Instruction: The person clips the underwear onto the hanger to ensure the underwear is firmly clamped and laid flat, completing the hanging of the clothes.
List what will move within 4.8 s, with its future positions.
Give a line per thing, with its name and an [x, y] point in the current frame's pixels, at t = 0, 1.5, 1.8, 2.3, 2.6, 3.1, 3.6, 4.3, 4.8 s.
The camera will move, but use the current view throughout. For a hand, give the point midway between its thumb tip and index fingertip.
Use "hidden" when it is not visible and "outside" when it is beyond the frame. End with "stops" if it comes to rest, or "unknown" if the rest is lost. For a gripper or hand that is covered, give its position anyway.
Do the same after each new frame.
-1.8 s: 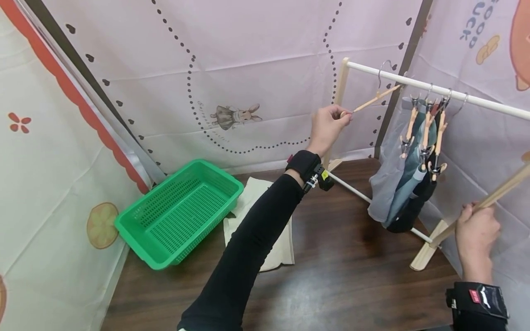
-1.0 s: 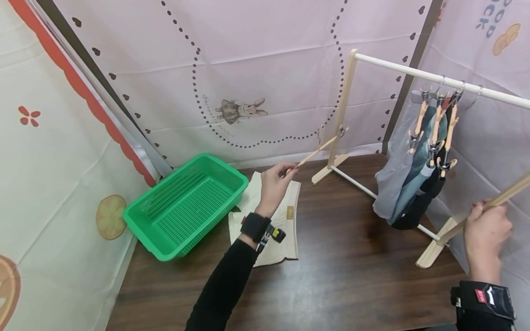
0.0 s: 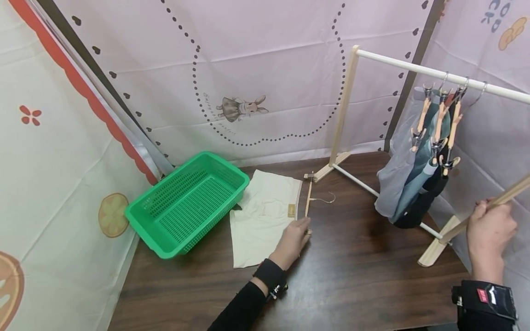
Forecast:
wooden clip hanger: [309, 200] [317, 213] [317, 213] [317, 213] [317, 213] [317, 211] [316, 210] [308, 209] [308, 207]
left hand: [299, 224] [283, 238] [272, 250] [275, 260] [279, 248] [284, 242] [281, 238] stops
right hand: [476, 201] [442, 227] [363, 242] [315, 247] [313, 247] [310, 245] [305, 240] [301, 239] [300, 236]

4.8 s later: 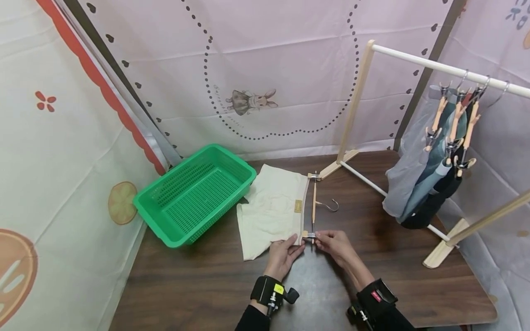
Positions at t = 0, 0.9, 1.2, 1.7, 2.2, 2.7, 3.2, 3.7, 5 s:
cream underwear shorts: [272, 211] [273, 210] [273, 210] [274, 211] [278, 211] [277, 211] [278, 214] [281, 218] [282, 225]
left hand: [285, 233] [287, 234] [288, 236] [281, 242] [270, 205] [278, 197] [277, 197] [277, 185] [277, 183]
right hand: [305, 233] [300, 233] [299, 234] [302, 236] [309, 205] [304, 176] [309, 172] [314, 172] [309, 168]

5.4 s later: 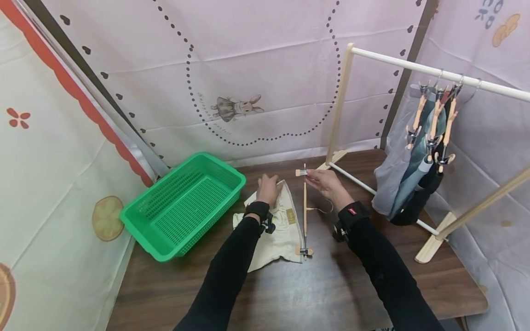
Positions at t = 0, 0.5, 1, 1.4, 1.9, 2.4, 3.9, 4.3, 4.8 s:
cream underwear shorts: [276, 230] [273, 226] [273, 226] [274, 226] [273, 224] [274, 226] [268, 221] stops
left hand: [271, 181] [277, 169] [277, 166] [279, 165] [278, 164] [276, 168] [296, 232] stops
right hand: [296, 171] [295, 169] [291, 169] [288, 171] [287, 171] [289, 172] [398, 241] [469, 232] [466, 206]

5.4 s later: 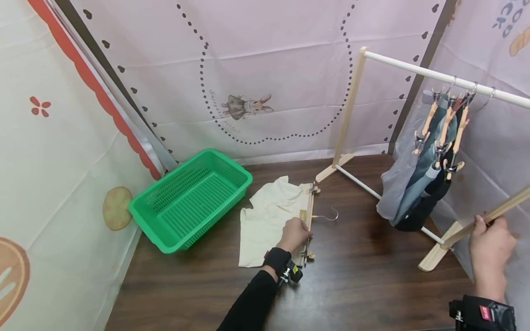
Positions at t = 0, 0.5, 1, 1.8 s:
wooden clip hanger: [311, 218] [329, 182] [376, 127] [410, 113]
cream underwear shorts: [272, 219] [315, 222] [354, 168] [382, 171]
left hand: [301, 234] [317, 189] [357, 139] [395, 123]

